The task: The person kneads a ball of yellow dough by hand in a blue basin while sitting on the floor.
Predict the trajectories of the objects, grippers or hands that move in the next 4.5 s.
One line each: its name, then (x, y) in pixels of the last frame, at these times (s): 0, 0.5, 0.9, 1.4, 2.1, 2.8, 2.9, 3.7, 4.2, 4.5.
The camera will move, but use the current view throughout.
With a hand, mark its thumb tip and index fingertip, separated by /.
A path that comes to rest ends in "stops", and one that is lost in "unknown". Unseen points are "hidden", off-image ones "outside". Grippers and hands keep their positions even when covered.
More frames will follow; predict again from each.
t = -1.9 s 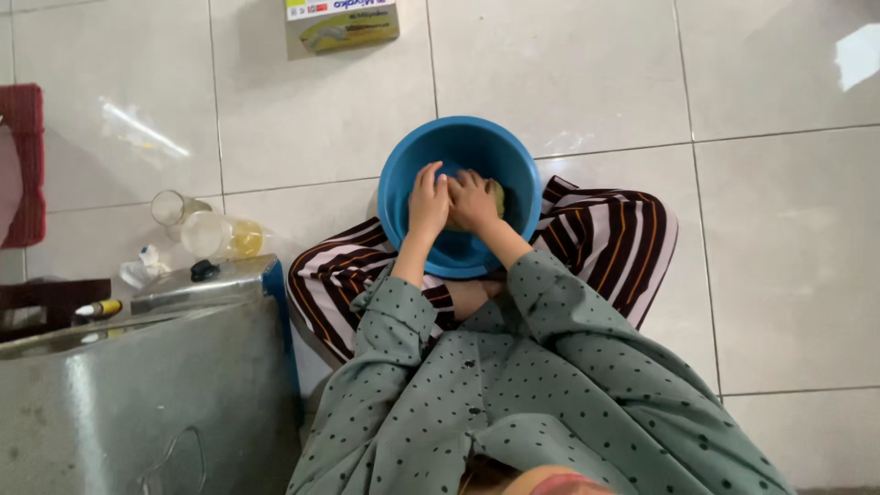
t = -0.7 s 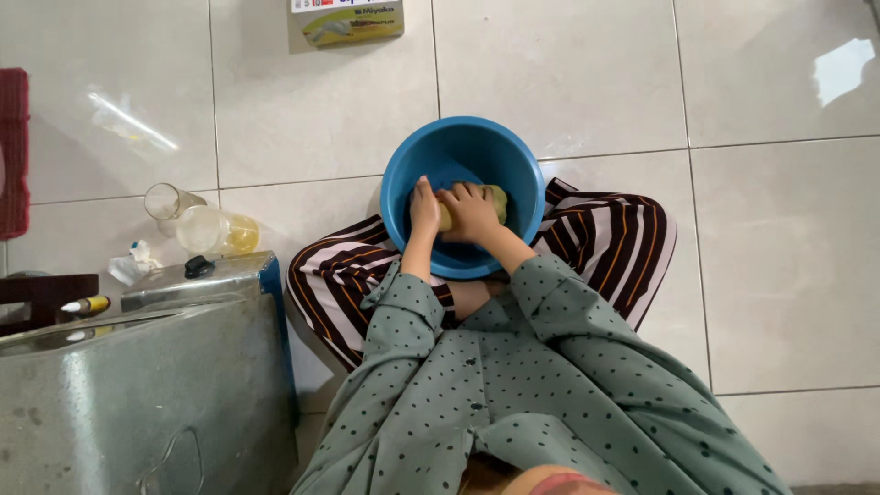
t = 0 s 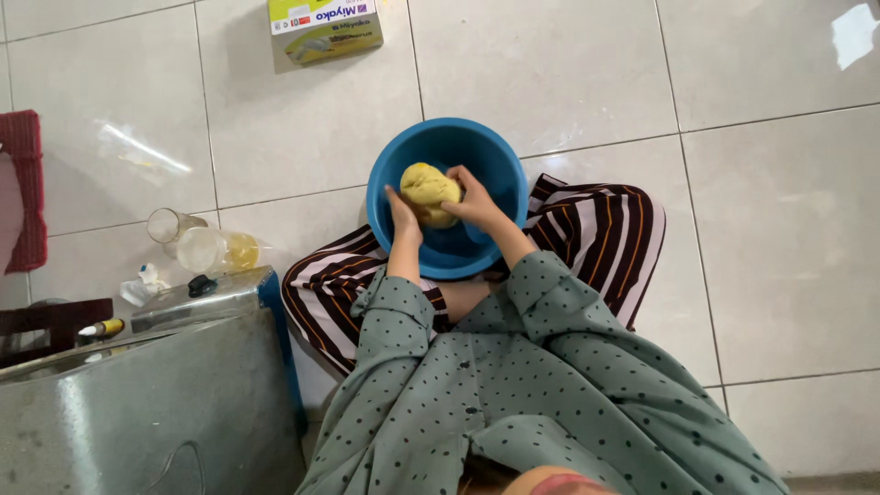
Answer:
ball of yellow dough: (432, 194) (435, 197) (433, 202) (439, 207) (454, 209) (445, 208) (446, 207) (444, 220) (444, 213) (451, 222)
left hand: (390, 173)/(403, 186) (407, 177)/(417, 180) (392, 177)/(413, 176) (396, 182)/(414, 173) (464, 185)/(457, 178) (459, 199)/(454, 178) (457, 193)/(453, 177) (409, 178)/(420, 177) (409, 182)/(421, 188) (411, 183)/(428, 187)
right hand: (441, 208)/(445, 179) (421, 177)/(417, 154) (414, 188)/(415, 167) (428, 194)/(429, 175) (469, 169)/(459, 162) (461, 171)/(456, 163) (462, 171)/(456, 162) (420, 196)/(420, 182) (417, 175)/(425, 179) (424, 183)/(432, 182)

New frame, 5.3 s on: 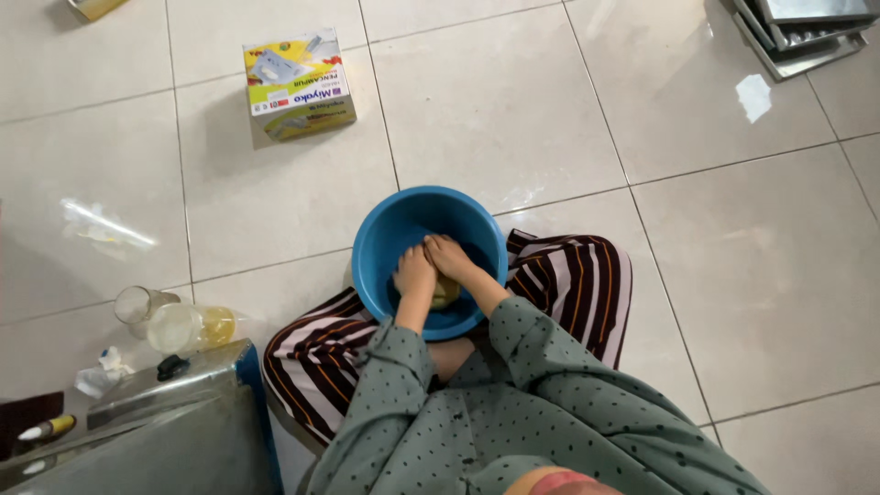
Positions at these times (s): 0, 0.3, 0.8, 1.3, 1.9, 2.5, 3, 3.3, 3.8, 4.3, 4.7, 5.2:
ball of yellow dough: (436, 283) (435, 277) (441, 290) (431, 290) (429, 289) (428, 285) (427, 293) (426, 291) (429, 288) (427, 298) (430, 288) (425, 300)
left hand: (422, 252)/(424, 248) (424, 234)/(425, 238) (428, 262)/(426, 253) (415, 255)/(415, 257) (413, 248)/(414, 256) (413, 246)/(406, 238) (412, 274)/(413, 258) (411, 282)/(413, 258) (412, 267)/(413, 253) (414, 276)/(412, 272) (413, 257)/(410, 249) (416, 287)/(415, 268)
right hand: (422, 237)/(422, 241) (429, 233)/(428, 239) (422, 247)/(425, 254) (414, 250)/(420, 252) (425, 254)/(423, 249) (421, 252)/(420, 238) (425, 276)/(418, 266) (416, 276)/(418, 259) (407, 254)/(416, 254) (427, 286)/(421, 267) (417, 260)/(416, 251) (425, 296)/(418, 271)

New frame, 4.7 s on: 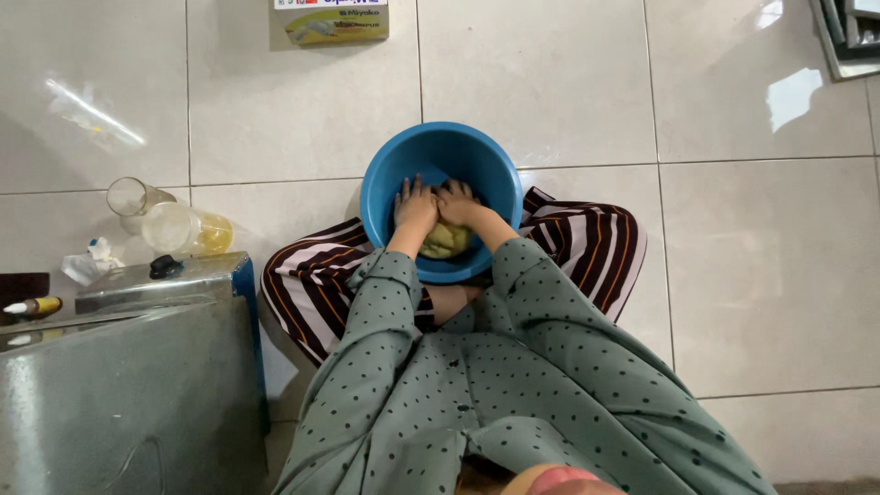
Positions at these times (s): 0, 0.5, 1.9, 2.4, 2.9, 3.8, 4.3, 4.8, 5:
ball of yellow dough: (443, 231) (439, 241) (437, 227) (437, 194) (430, 196) (433, 204) (450, 208) (442, 202) (449, 209)
left hand: (433, 195)/(430, 186) (431, 226)/(432, 207) (399, 187)/(400, 188) (385, 238)/(394, 211) (407, 169)/(405, 173) (401, 178)/(406, 172) stops
right hand: (435, 200)/(434, 190) (440, 237)/(437, 210) (415, 235)/(427, 198) (444, 206)/(456, 175) (439, 206)/(452, 186) (430, 183)/(424, 171) (428, 208)/(425, 190) (412, 173)/(422, 174) (417, 198)/(424, 187)

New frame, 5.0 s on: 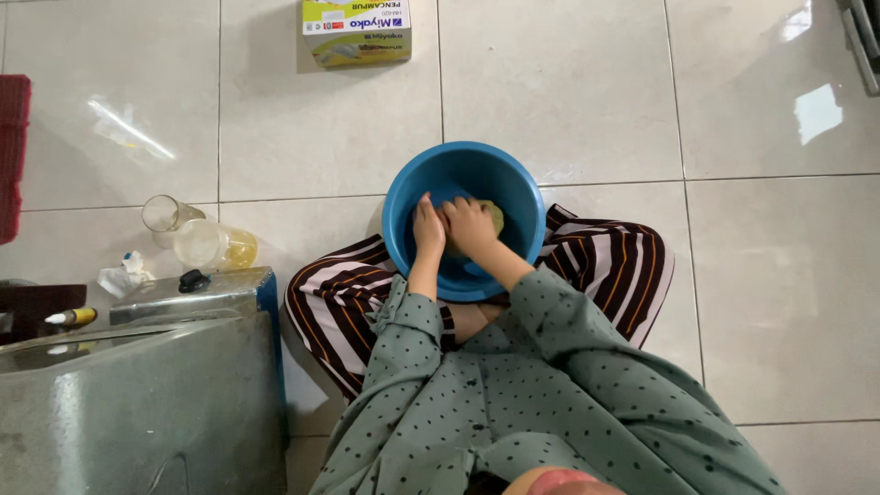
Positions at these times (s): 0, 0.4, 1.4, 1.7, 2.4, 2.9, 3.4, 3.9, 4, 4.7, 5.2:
ball of yellow dough: (472, 227) (474, 227) (466, 228) (470, 234) (468, 253) (464, 244) (463, 248) (463, 254) (462, 252) (463, 249) (468, 230)
left hand: (423, 198)/(429, 192) (424, 199)/(430, 193) (484, 234)/(475, 214) (478, 204)/(471, 204) (455, 235)/(458, 219) (453, 219)/(452, 203) (453, 237)/(449, 207) (452, 250)/(453, 229) (455, 252)/(455, 232) (416, 213)/(413, 211) (417, 208)/(421, 222)
right hand: (440, 216)/(447, 206) (441, 209)/(449, 205) (493, 202)/(481, 196) (487, 205)/(479, 199) (458, 223)/(464, 215) (452, 207)/(460, 209) (443, 213)/(452, 202) (446, 237)/(453, 225) (448, 243)/(451, 229) (427, 266)/(429, 229) (467, 227)/(482, 208)

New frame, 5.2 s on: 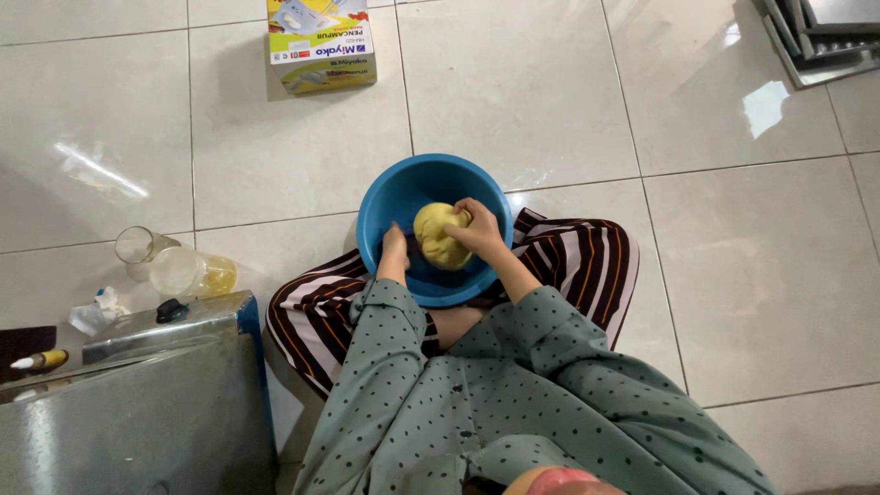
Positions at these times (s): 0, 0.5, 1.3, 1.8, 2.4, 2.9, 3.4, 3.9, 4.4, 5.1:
ball of yellow dough: (441, 235) (421, 225) (430, 236) (431, 241) (432, 244) (441, 245) (434, 242) (438, 251) stops
left hand: (393, 220)/(398, 234) (399, 198)/(400, 200) (384, 209)/(392, 201) (399, 207)/(406, 211) (411, 210)/(409, 205) (442, 214)/(436, 215) (428, 200)/(429, 209) (433, 235)/(427, 222) (432, 217)/(428, 216) (402, 218)/(400, 223)
right hand: (441, 232)/(454, 213) (427, 238)/(436, 220) (410, 218)/(414, 216) (412, 222)/(415, 216) (418, 212)/(421, 218) (442, 210)/(442, 211) (427, 208)/(431, 200) (442, 241)/(444, 230) (438, 226)/(442, 224) (413, 263)/(421, 224)

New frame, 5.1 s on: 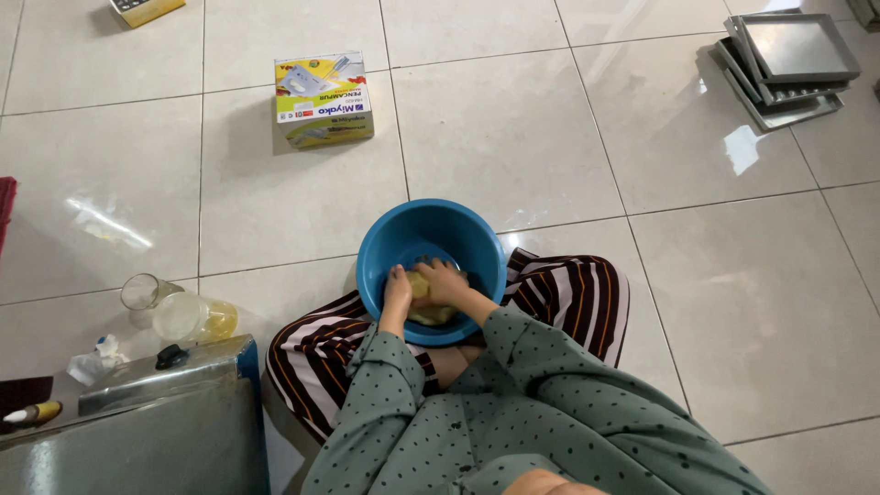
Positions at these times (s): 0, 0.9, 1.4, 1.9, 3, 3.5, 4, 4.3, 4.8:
ball of yellow dough: (430, 297) (420, 263) (436, 276) (436, 269) (440, 279) (441, 273) (427, 255) (424, 264) (446, 266)
left hand: (398, 263)/(396, 268) (392, 251)/(389, 255) (402, 251)/(403, 246) (414, 244)/(412, 237) (409, 252)/(411, 252) (393, 259)/(394, 257) (392, 243)/(397, 242) (401, 243)/(402, 241) (386, 244)/(394, 242)
right hand: (409, 307)/(416, 269) (423, 282)/(427, 256) (411, 267)/(410, 254) (415, 248)/(416, 245) (420, 274)/(421, 252) (414, 289)/(419, 258) (429, 280)/(433, 252) (420, 259)/(426, 242) (408, 279)/(409, 265)

